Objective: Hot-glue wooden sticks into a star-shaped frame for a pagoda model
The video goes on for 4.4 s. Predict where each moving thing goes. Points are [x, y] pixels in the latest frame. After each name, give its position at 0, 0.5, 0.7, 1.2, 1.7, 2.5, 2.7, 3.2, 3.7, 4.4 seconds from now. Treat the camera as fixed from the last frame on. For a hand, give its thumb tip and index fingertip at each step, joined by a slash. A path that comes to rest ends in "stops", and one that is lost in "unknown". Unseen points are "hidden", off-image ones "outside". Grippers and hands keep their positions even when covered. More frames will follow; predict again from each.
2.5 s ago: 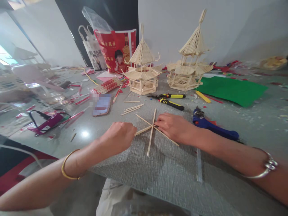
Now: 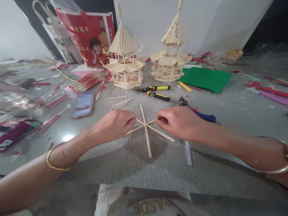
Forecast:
left hand: [135, 120]/[133, 126] [139, 120]/[137, 124] [142, 122]/[138, 126] [140, 118]/[143, 119] [148, 130]/[147, 135] [147, 128]/[147, 136] [146, 129]/[147, 136] [146, 130]/[148, 134] [142, 120]/[145, 122] [139, 114]/[141, 116]
right hand: [157, 121]/[161, 124] [161, 135]/[162, 139] [158, 140]/[160, 146] [147, 141]/[155, 148] [151, 149]/[156, 156] [153, 151]/[157, 158] [150, 149]/[160, 159] [154, 152]/[159, 160] [174, 149]/[179, 160] [177, 131]/[176, 135]

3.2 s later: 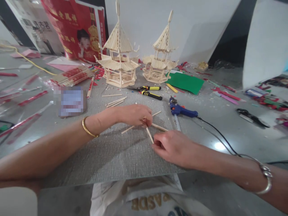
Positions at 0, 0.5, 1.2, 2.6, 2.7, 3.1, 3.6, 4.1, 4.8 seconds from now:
short wooden stick: hidden hidden hidden [123, 102] [127, 104] [123, 113] [128, 120] [127, 122] [129, 125]
blue hot glue gun: [180, 110] [180, 110] [180, 110] [183, 97] [182, 98] [175, 105] [169, 110] [167, 112] [181, 102]
left hand: [146, 125]/[148, 129] [143, 115]/[146, 117] [139, 110]/[140, 113] [126, 103]/[125, 101] [129, 105]/[128, 105] [126, 112]/[124, 114] [131, 117]/[129, 120] [132, 119]/[129, 122] [133, 122]/[131, 124]
right hand: [155, 144]/[161, 150] [173, 139]/[179, 147] [174, 123]/[173, 127] [181, 106]/[181, 102] unknown

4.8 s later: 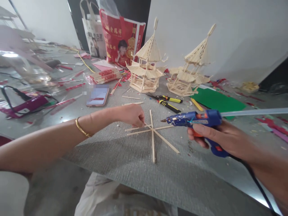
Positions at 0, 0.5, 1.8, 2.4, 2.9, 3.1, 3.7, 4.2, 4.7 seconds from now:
blue hot glue gun: [200, 121] [200, 125] [200, 125] [207, 113] [201, 118] [202, 119] [202, 130] [208, 132] [210, 134]
left hand: [142, 126]/[139, 128] [143, 129]/[142, 131] [143, 131]/[142, 132] [142, 126]/[140, 127] [137, 124]/[135, 126] [139, 124]/[136, 126] [138, 125]/[136, 126] [142, 123]/[138, 124] [146, 122]/[141, 123]
right hand: [193, 127]/[191, 137] [194, 132]/[192, 142] [191, 132]/[191, 142] [197, 120]/[198, 130] [192, 125]/[200, 125] [193, 125]/[202, 127] [197, 134]/[203, 133] [205, 137]/[207, 134] [209, 139]/[207, 131]

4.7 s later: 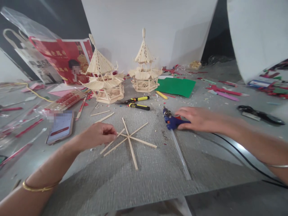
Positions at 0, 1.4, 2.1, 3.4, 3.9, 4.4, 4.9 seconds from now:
short wooden stick: [112, 141] [138, 127] [139, 129] [139, 130] [140, 129] [141, 127] [116, 129]
left hand: [118, 137]/[115, 140] [138, 124]/[138, 127] [140, 127]/[139, 129] [140, 128]/[140, 131] [141, 127]/[140, 129] [141, 123]/[140, 126] [119, 127]/[116, 128]
right hand: [176, 126]/[175, 119] [171, 155]/[171, 157] [171, 151]/[173, 152] [172, 150]/[172, 151] [173, 150]/[174, 152] stops

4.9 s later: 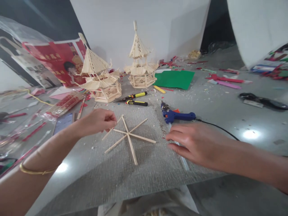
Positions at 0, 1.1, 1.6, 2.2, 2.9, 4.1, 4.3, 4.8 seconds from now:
star-shaped wooden stick frame: [128, 133] [128, 133] [128, 136] [122, 136] [108, 118] [107, 111] [107, 112] [108, 114]
short wooden stick: [113, 127] [112, 130] [111, 136] [110, 146] [89, 132] [85, 128] [76, 131] [90, 129]
left hand: [116, 125]/[114, 126] [112, 129]/[113, 130] [116, 142]/[113, 143] [111, 149]/[107, 154] [98, 134]/[91, 140] [84, 125]/[83, 132] [89, 124]/[87, 132] [104, 126]/[97, 134]
right hand: [170, 143]/[172, 146] [162, 141]/[162, 137] [177, 152]/[173, 148] [176, 154]/[172, 150] [133, 105]/[133, 107] [116, 91]/[115, 94] [115, 92]/[114, 94] [114, 94]/[114, 97]

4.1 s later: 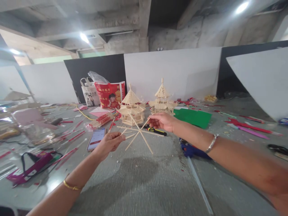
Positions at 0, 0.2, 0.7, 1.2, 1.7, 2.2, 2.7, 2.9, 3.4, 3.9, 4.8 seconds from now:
star-shaped wooden stick frame: [140, 130] [139, 131] [139, 133] [140, 135] [137, 138] [136, 140] [132, 139] [130, 137] [128, 136] stops
short wooden stick: [126, 139] [120, 139] [128, 140] [129, 142] [127, 145] [127, 147] [123, 145] [121, 144] [120, 143] stops
yellow and black pliers: [154, 131] [154, 131] [154, 131] [154, 131] [154, 131] [154, 131] [153, 126] [152, 126] [159, 121] [153, 133] [150, 127]
left hand: [127, 136]/[122, 142] [130, 136]/[124, 142] [139, 140]/[131, 145] [140, 143]/[133, 147] [136, 146]/[129, 150] [135, 148]/[129, 152] [130, 145]/[126, 151] [128, 144]/[125, 151] [127, 145]/[124, 150] [124, 146]/[121, 151] [126, 145]/[119, 151]
right hand: [149, 117]/[148, 119] [148, 118]/[148, 119] [147, 119]/[147, 121] [148, 120]/[147, 124] [162, 120]/[163, 122] [160, 129]/[161, 127] [155, 132]/[156, 129] [154, 132]/[156, 130] [168, 128]/[168, 126] [168, 140]/[169, 139] [164, 137]/[163, 136]

